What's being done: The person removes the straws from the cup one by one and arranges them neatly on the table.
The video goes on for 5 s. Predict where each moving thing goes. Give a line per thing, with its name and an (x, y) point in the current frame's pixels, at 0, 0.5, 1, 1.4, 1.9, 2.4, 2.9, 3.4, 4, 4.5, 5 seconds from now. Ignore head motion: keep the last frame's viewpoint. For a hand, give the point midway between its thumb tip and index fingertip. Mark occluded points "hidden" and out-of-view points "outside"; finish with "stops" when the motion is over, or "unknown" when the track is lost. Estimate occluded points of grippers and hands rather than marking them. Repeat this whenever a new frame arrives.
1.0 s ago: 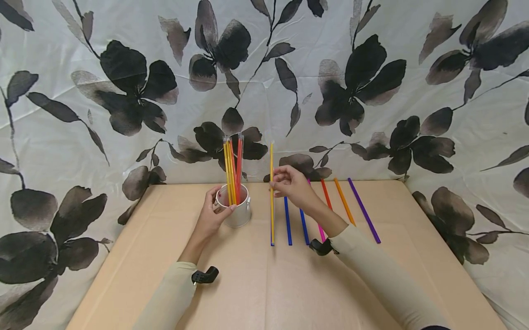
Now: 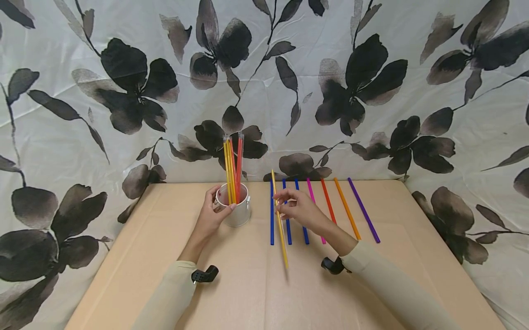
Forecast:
yellow wrapped straw: (279, 219) (280, 233) (279, 248) (278, 255) stops
right hand: (273, 204) (274, 220) (274, 231) (273, 240) (271, 242) (273, 241) (275, 231) (266, 212) (255, 191) (247, 181) (243, 176)

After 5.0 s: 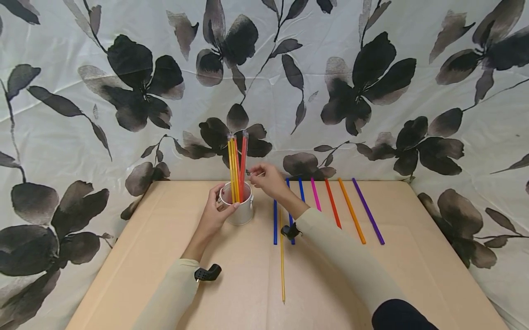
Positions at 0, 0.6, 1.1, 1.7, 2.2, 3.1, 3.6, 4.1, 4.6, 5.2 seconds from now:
red wrapped straw: (243, 169) (243, 169) (236, 170) (237, 170) (246, 168) (254, 156) (261, 150) (258, 154) (256, 152) (265, 154)
right hand: (248, 174) (240, 171) (237, 169) (233, 174) (238, 170) (250, 150) (258, 146) (253, 158) (256, 164) (260, 162)

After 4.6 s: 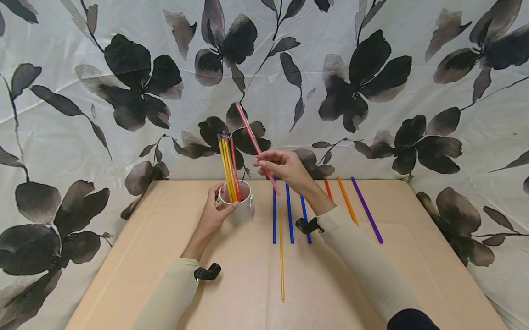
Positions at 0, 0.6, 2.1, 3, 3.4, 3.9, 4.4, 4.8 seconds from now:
red wrapped straw: (258, 149) (267, 151) (288, 184) (297, 220) (296, 234) (299, 242) (297, 248) (298, 250)
right hand: (258, 161) (262, 158) (285, 180) (295, 215) (295, 224) (297, 233) (295, 236) (295, 240)

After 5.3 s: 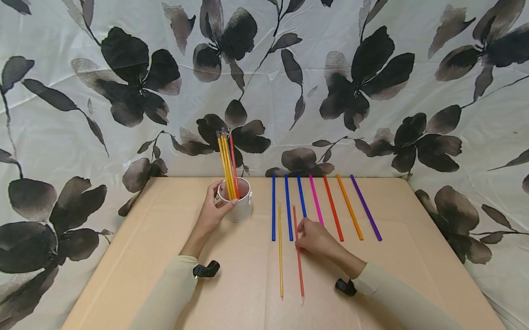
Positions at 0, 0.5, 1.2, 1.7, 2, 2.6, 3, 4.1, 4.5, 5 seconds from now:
red wrapped straw: (234, 166) (234, 166) (234, 166) (234, 166) (234, 166) (234, 166) (234, 167) (244, 154) (256, 144) (271, 158)
right hand: (294, 240) (296, 240) (292, 225) (267, 194) (253, 182) (237, 168) (232, 170) (241, 153) (253, 141) (268, 152)

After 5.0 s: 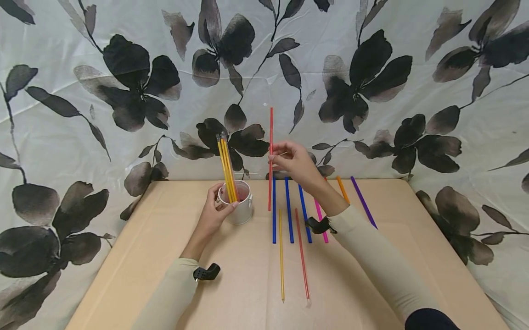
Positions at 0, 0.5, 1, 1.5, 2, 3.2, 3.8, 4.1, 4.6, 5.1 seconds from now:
red wrapped straw: (271, 159) (285, 178) (301, 200) (312, 224) (318, 247) (316, 256) (316, 256) (316, 256) (316, 260) (316, 260)
right hand: (268, 154) (283, 170) (299, 190) (310, 214) (317, 233) (314, 242) (313, 241) (313, 240) (312, 231) (298, 207)

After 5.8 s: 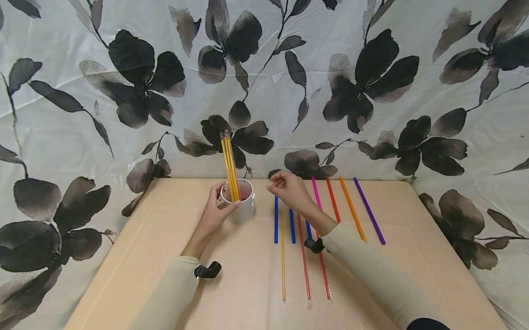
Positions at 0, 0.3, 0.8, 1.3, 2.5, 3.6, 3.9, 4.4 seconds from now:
yellow wrapped straw: (233, 169) (233, 169) (233, 169) (231, 170) (244, 162) (264, 150) (275, 153) (287, 168)
right hand: (268, 185) (252, 180) (235, 177) (231, 176) (241, 163) (262, 146) (273, 150) (284, 162)

